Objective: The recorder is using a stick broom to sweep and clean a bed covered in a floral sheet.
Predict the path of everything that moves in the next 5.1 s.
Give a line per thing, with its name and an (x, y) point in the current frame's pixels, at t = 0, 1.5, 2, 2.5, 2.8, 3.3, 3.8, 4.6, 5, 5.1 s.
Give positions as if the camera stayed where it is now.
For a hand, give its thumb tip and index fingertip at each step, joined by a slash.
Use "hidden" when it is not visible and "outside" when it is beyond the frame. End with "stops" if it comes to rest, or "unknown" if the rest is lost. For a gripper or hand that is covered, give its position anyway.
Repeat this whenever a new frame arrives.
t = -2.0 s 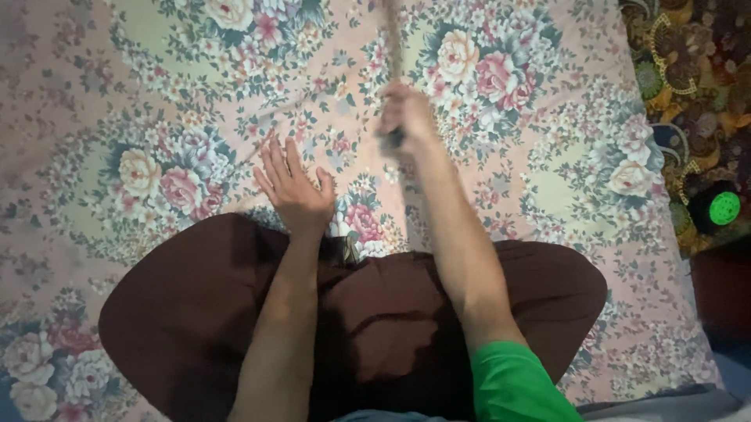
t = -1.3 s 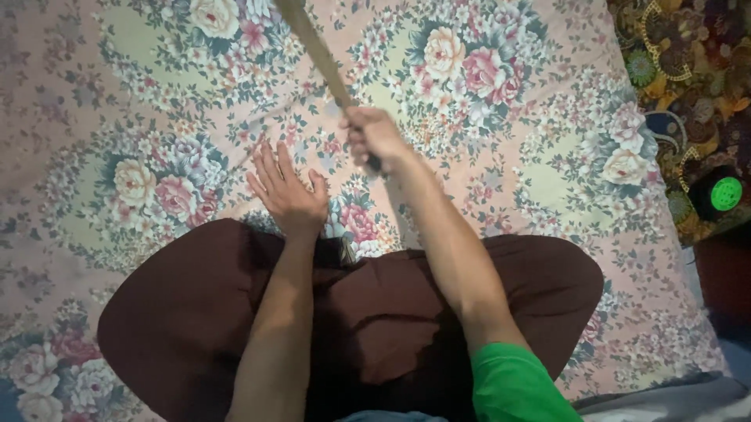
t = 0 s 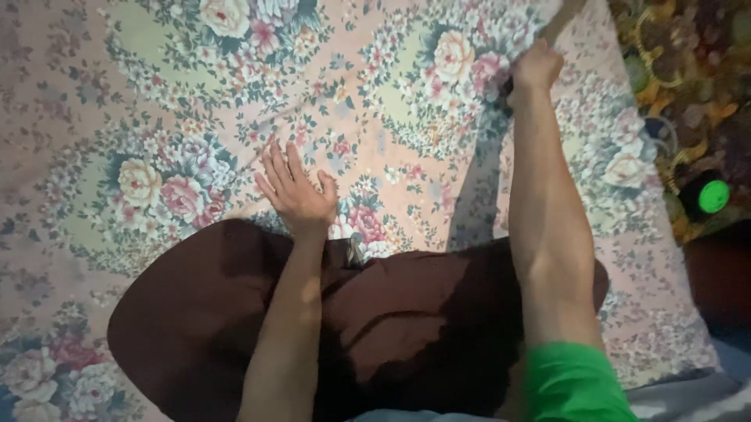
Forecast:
brown stick broom: (564, 16) (242, 100) (613, 80) (360, 83) (542, 78) (357, 92) (590, 79) (545, 66) (493, 58) (421, 58)
right hand: (493, 54)/(489, 64) (346, 182)/(353, 180) (568, 137)/(567, 142) (426, 149)/(429, 148) (536, 93)/(535, 90) (429, 148)/(423, 155) (566, 102)/(553, 113) (536, 114)/(536, 117) (506, 109)/(498, 115) (462, 131)/(457, 134)

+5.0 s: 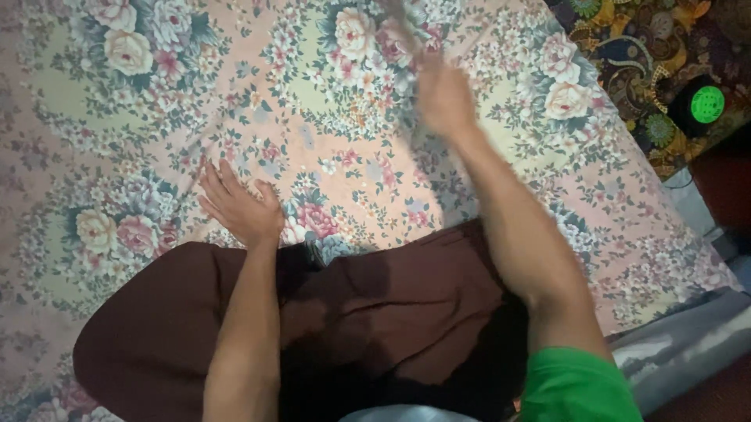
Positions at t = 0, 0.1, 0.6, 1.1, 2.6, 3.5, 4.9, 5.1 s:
brown stick broom: (397, 21) (321, 41) (513, 2) (276, 92) outside outside outside outside
right hand: (424, 70)/(423, 78) (385, 102)/(385, 107) (491, 70)/(492, 65) (368, 135)/(368, 141) (414, 43)/(409, 41) (398, 55)/(391, 57) (373, 93)/(371, 86) (478, 36)/(465, 47)

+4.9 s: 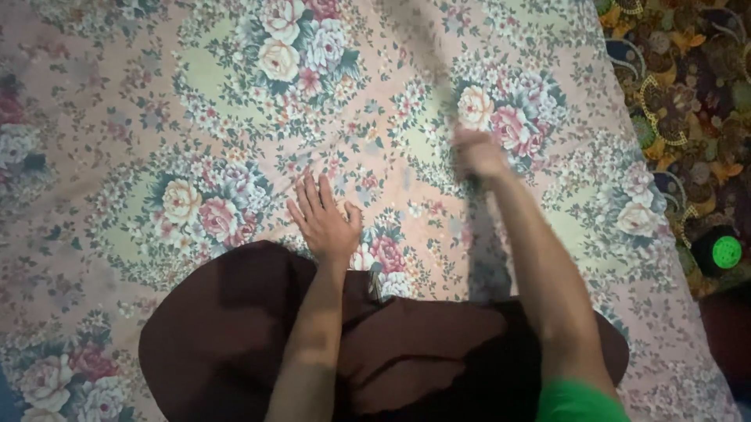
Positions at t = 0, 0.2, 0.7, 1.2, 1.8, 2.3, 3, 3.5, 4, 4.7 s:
brown stick broom: (428, 59) (601, 77) (286, 117) (584, 72) (399, 73) (453, 60) (556, 76) (371, 74) (481, 64) (564, 82)
right hand: (460, 152)/(461, 146) (562, 133)/(548, 138) (373, 185)/(366, 183) (531, 119)/(522, 123) (434, 142)/(421, 143) (466, 124)/(447, 120) (504, 125)/(495, 119) (406, 161)/(398, 152) (457, 131)/(449, 122) (519, 118)/(509, 120)

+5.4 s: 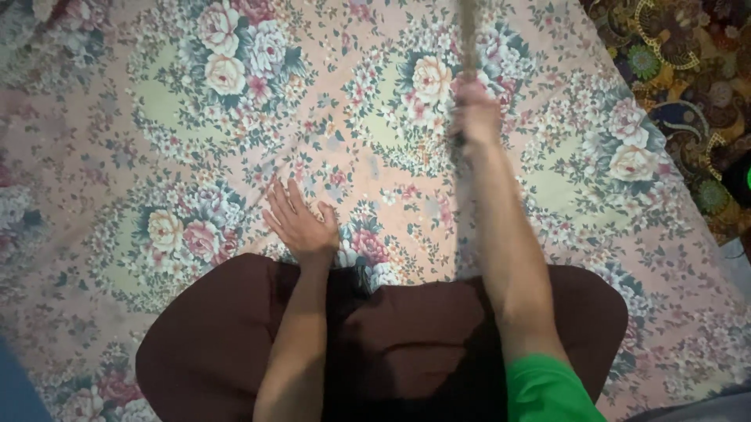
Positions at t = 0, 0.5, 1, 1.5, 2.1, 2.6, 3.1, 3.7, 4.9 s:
brown stick broom: (468, 29) (273, 93) (482, 22) (246, 130) (508, 26) (337, 64) (475, 33) (350, 71) (300, 40)
left hand: (319, 203)/(287, 179) (321, 202)/(291, 178) (322, 203)/(288, 179) (321, 202)/(288, 177) (321, 203)/(290, 178) (322, 203)/(290, 178) (324, 201)/(290, 178) (357, 178)/(366, 175) (351, 155)/(347, 157)
right hand: (466, 94)/(455, 93) (348, 157)/(346, 165) (458, 98)/(451, 90) (343, 183)/(341, 181) (478, 88)/(468, 97) (395, 135)/(393, 136) (470, 100)/(452, 114) (356, 167)/(355, 180) (645, 175)/(677, 177)

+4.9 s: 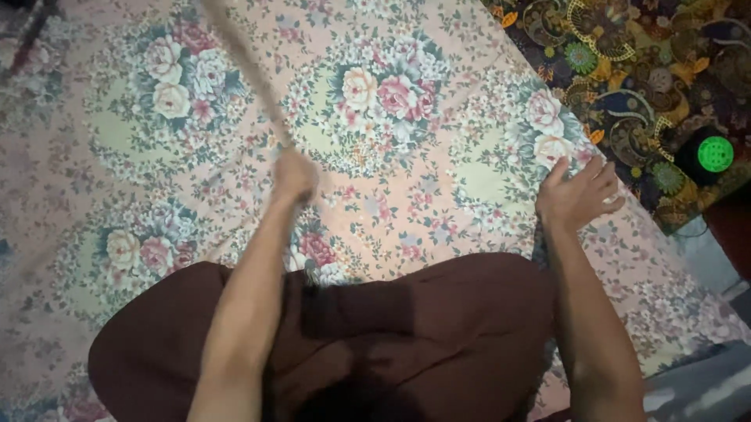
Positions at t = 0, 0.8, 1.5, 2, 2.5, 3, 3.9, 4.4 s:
brown stick broom: (246, 64) (98, 130) (271, 68) (289, 66) (255, 83) (336, 68) (247, 77) (324, 77)
left hand: (308, 166)/(305, 168) (215, 174)/(210, 174) (294, 136)/(290, 122) (322, 146)/(315, 139) (318, 157)/(305, 142) (352, 163)/(348, 161) (304, 164)/(297, 164) (340, 166)/(333, 156)

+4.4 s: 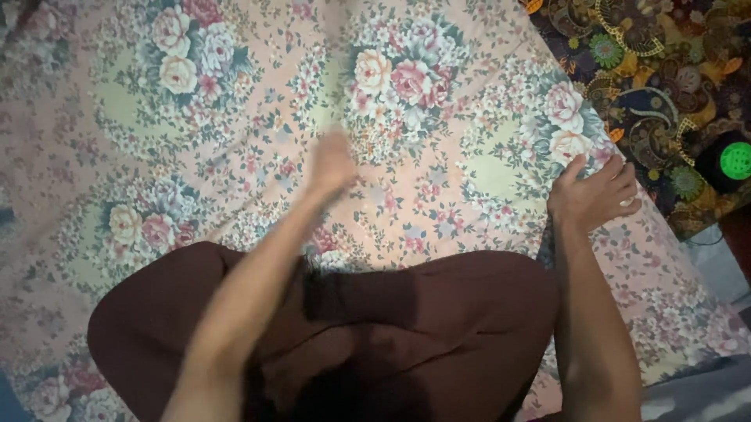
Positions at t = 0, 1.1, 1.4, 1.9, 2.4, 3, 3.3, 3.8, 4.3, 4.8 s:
brown stick broom: (336, 59) (320, 51) (127, 88) (446, 63) (292, 48) (184, 89) (41, 203) (108, 149) (65, 194) (18, 242)
left hand: (347, 153)/(341, 142) (321, 126)/(319, 118) (213, 149)/(212, 156) (430, 159)/(424, 166) (273, 154)/(272, 159) (179, 176)/(182, 176) (77, 248)/(79, 245) (128, 234)/(131, 227) (90, 253)/(92, 248) (77, 273)/(66, 270)
right hand: (583, 156)/(615, 157) (584, 157)/(615, 160) (581, 157)/(612, 158) (582, 158)/(615, 158) (584, 153)/(616, 156) (295, 208)/(286, 177) (286, 213)/(280, 186) (285, 213)/(278, 184) (287, 209)/(282, 181) (287, 206)/(282, 177)

